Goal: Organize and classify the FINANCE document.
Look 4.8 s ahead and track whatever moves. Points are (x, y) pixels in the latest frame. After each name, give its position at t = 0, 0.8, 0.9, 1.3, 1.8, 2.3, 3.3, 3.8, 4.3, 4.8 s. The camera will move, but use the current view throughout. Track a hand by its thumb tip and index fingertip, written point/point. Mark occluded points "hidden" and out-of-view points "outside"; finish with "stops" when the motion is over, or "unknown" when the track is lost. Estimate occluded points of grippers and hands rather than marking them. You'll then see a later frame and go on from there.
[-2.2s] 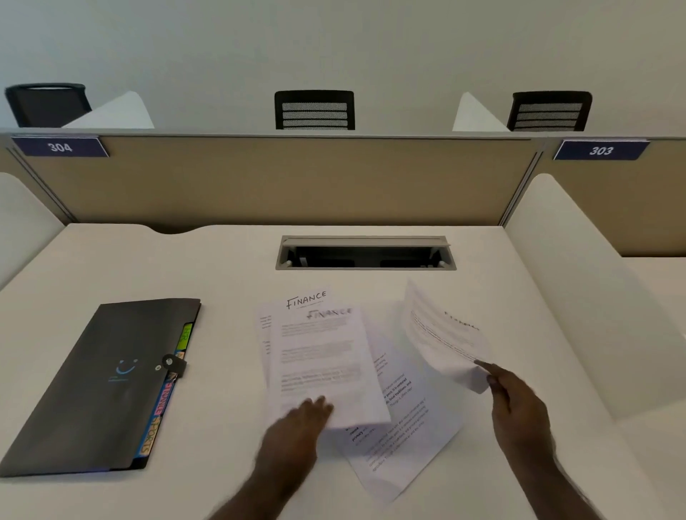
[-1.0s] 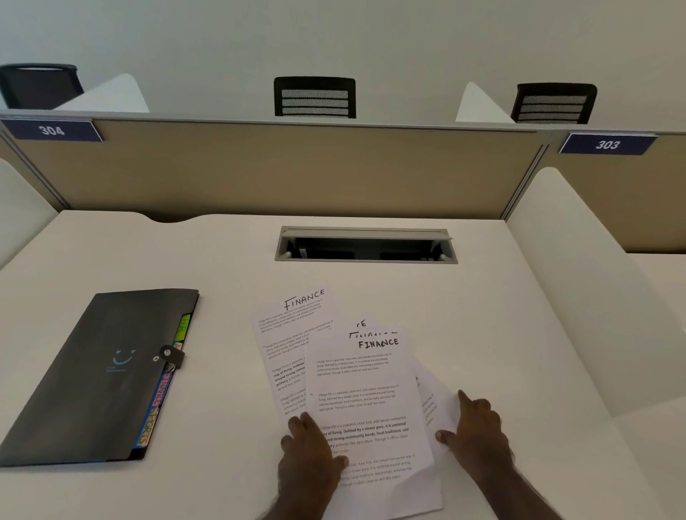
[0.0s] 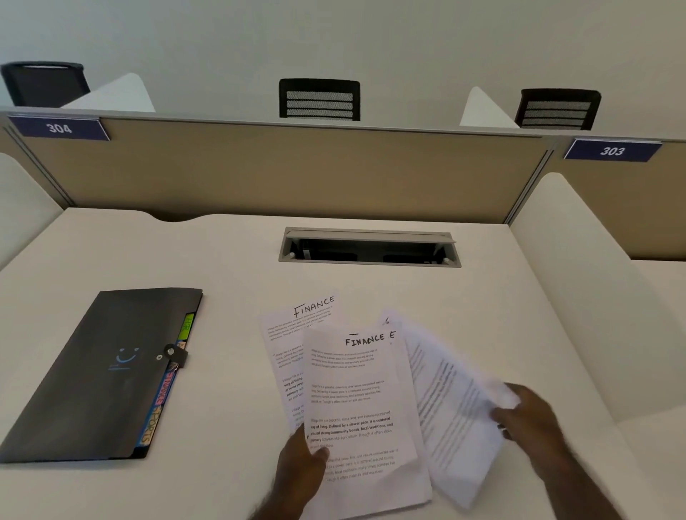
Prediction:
stack of FINANCE papers: (362, 418) (350, 416) (361, 418) (389, 416) (424, 424) (488, 408) (473, 414) (423, 409) (368, 404) (393, 335)
white FINANCE sheet: (448, 410) (423, 408) (412, 413) hidden hidden hidden hidden hidden hidden hidden
white FINANCE sheet: (295, 354) (295, 354) (295, 354) (295, 354) (295, 354) (323, 372) (316, 354) (397, 420) hidden hidden
left hand: (325, 454)/(322, 425) (350, 415)/(351, 404) (359, 419)/(358, 407) (351, 447)/(352, 412) (360, 413)/(364, 401) (330, 425)/(311, 376) (290, 383)/(295, 374) (346, 437)/(349, 439) (332, 391)/(330, 377) (361, 349)/(359, 326)
right hand: (496, 419)/(498, 393) (443, 473)/(448, 462) (439, 477)/(440, 466) (447, 478)/(446, 464) (456, 471)/(456, 449) (508, 461)/(509, 442) (495, 467)/(497, 449) unknown

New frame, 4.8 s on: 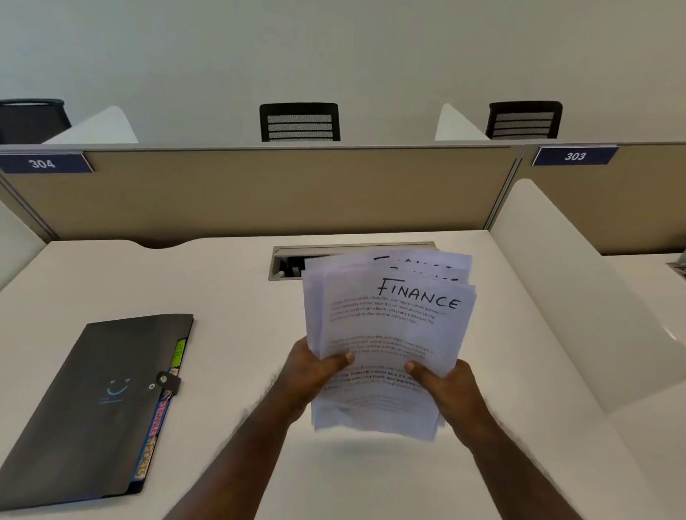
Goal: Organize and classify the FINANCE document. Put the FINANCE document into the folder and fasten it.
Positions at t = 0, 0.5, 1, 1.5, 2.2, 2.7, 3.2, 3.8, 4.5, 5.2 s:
black folder with smiley face: (102, 405) (102, 405) (102, 405) (102, 405) (102, 405) (102, 405) (89, 402) (86, 398) (87, 398) (70, 404)
stack of FINANCE papers: (384, 343) (380, 370) (383, 336) (377, 367) (309, 386) (268, 411) (269, 412) (268, 411) (265, 409) (176, 369)
left hand: (353, 359)/(350, 337) (347, 357)/(348, 341) (341, 327)/(342, 306) (345, 365)/(346, 350) (268, 344)/(272, 341) (150, 424)/(132, 404) (114, 403)/(130, 390) (85, 403)/(84, 370) (113, 417)/(88, 378) (95, 419)/(93, 365)
right hand: (404, 367)/(409, 357) (407, 375)/(411, 351) (413, 349)/(422, 323) (410, 374)/(412, 364) (355, 390)/(348, 383) (313, 413)/(305, 410) (313, 413)/(305, 410) (313, 413)/(305, 409) (310, 410)/(302, 407) (226, 361)/(223, 357)

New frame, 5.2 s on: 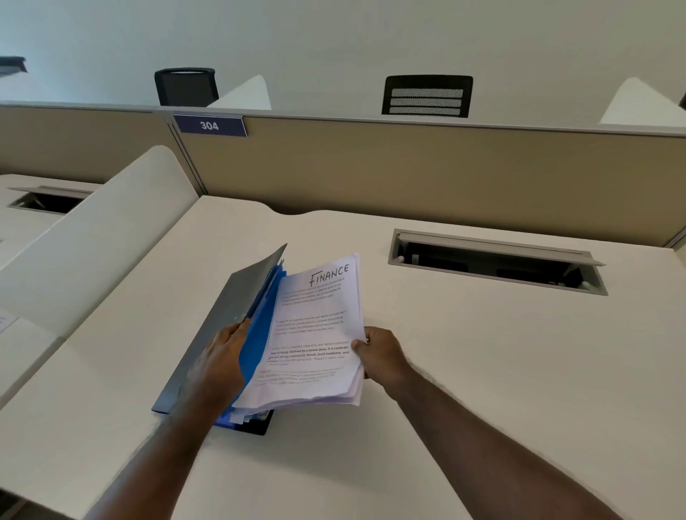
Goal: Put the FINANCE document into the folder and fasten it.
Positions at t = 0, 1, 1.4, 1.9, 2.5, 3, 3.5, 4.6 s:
black folder with smiley face: (223, 345) (248, 351) (253, 357) (254, 360) (255, 361) (254, 361) (280, 365) (515, 407)
stack of FINANCE papers: (311, 338) (278, 343) hidden hidden hidden hidden hidden hidden
left hand: (242, 365)/(245, 316) (265, 368)/(285, 342) (289, 378)/(282, 339) (295, 388)/(291, 361) (288, 396)/(287, 362) (249, 383)/(243, 362) (221, 399)/(230, 392) (437, 421)/(446, 416)
right hand: (357, 341)/(352, 336) (271, 346)/(265, 355) (324, 347)/(324, 351) (321, 371)/(306, 348) (304, 378)/(299, 349) (317, 380)/(301, 350) (330, 399)/(334, 390) (583, 455)/(573, 427)

